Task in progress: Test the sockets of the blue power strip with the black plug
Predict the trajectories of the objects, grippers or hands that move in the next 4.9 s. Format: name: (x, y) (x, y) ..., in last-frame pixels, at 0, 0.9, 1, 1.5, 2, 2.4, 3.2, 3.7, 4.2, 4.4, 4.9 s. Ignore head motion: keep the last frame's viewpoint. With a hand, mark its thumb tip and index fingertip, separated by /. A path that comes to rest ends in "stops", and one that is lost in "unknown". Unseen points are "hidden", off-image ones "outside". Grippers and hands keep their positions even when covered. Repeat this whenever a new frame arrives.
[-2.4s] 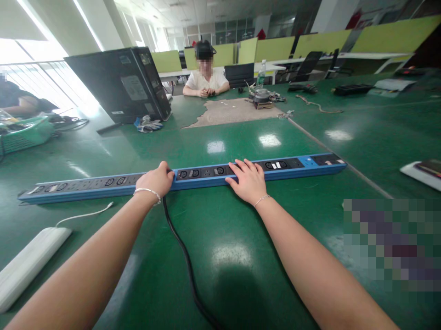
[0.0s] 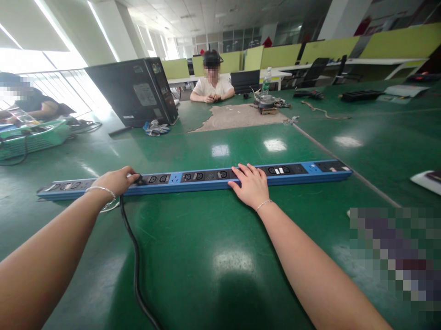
black plug with cord: (136, 178) (139, 177) (138, 178) (138, 178) (137, 177) (137, 177) (190, 168) (207, 172) (172, 173) stops
left hand: (138, 175)/(133, 177) (142, 176)/(135, 178) (143, 176)/(135, 178) (142, 176)/(135, 177) (143, 176)/(136, 177) (141, 177)/(134, 177) (191, 166)/(188, 169) (206, 169)/(203, 172) (173, 172)/(169, 174) (176, 173)/(171, 174) (177, 175)/(172, 174)

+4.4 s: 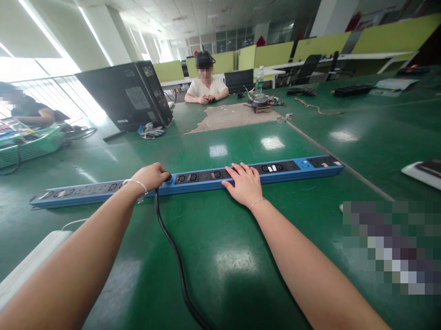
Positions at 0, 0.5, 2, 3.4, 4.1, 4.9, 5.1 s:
black plug with cord: (167, 176) (167, 176) (167, 177) (202, 172) stops
left hand: (169, 175)/(165, 176) (171, 177)/(166, 177) (168, 174)/(163, 176) (203, 169)/(200, 171) (206, 171)/(201, 172) (204, 170)/(202, 174) (190, 180)/(189, 173)

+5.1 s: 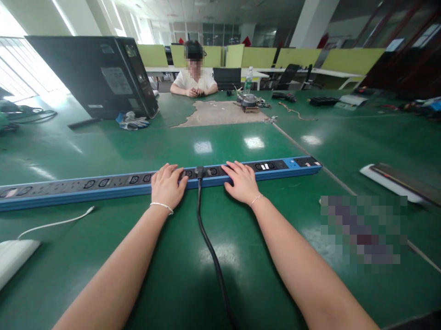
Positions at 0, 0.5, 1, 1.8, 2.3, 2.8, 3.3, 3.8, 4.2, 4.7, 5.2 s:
black plug with cord: (200, 171) (199, 172) (200, 172) (199, 172) (200, 172) (201, 170) (249, 150) (254, 165) (253, 164) stops
left hand: (186, 177)/(183, 170) (187, 182)/(175, 168) (187, 183)/(172, 166) (190, 183)/(190, 172) stops
right hand: (226, 182)/(223, 168) (197, 179)/(200, 164) (201, 181)/(202, 166) (198, 181)/(202, 166) (199, 176)/(201, 167) (200, 175)/(199, 166) (250, 156)/(254, 146) (257, 163)/(256, 159) (254, 164)/(255, 160) (251, 168)/(253, 164) (250, 168)/(252, 165)

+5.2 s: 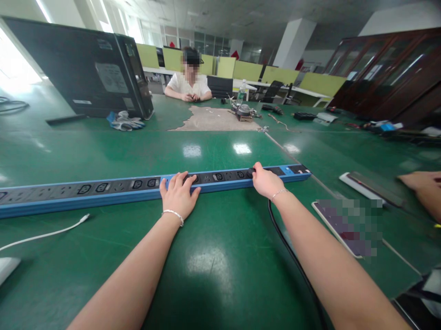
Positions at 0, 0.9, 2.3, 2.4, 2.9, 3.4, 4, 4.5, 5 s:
black plug with cord: (252, 171) (253, 171) (284, 168) (284, 168) (283, 167) (283, 168) stops
right hand: (254, 174)/(254, 171) (254, 173)/(254, 170) (286, 166)/(287, 170) (286, 166)/(287, 170) (286, 168)/(288, 169) (285, 168)/(286, 170) stops

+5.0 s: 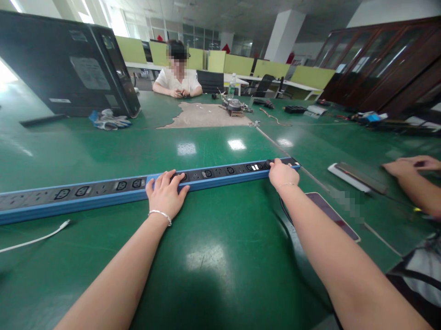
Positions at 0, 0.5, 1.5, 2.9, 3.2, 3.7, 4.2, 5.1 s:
black plug with cord: (271, 165) (272, 164) (270, 164) (278, 157) (290, 153) (282, 162) stops
right hand: (274, 163)/(275, 165) (273, 164)/(274, 166) (271, 163)/(272, 167) (281, 157)/(280, 164) (294, 153)/(293, 157) (285, 161)/(286, 164) (280, 162)/(284, 164) (280, 163)/(284, 164)

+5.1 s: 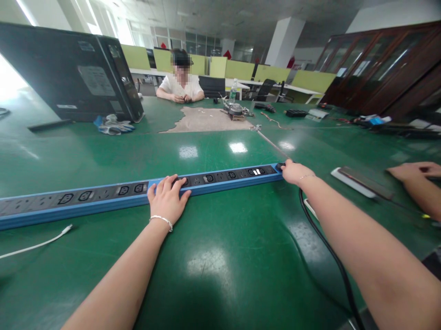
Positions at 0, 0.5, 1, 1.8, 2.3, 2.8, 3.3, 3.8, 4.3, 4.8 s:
black plug with cord: (282, 167) (282, 166) (283, 166) (296, 165) (277, 165) (274, 167) stops
right hand: (282, 167)/(286, 168) (282, 167)/(286, 167) (283, 168)/(286, 168) (301, 166)/(303, 171) (279, 163)/(281, 170) (277, 163)/(279, 169) (276, 164)/(279, 169) (273, 165)/(277, 169) stops

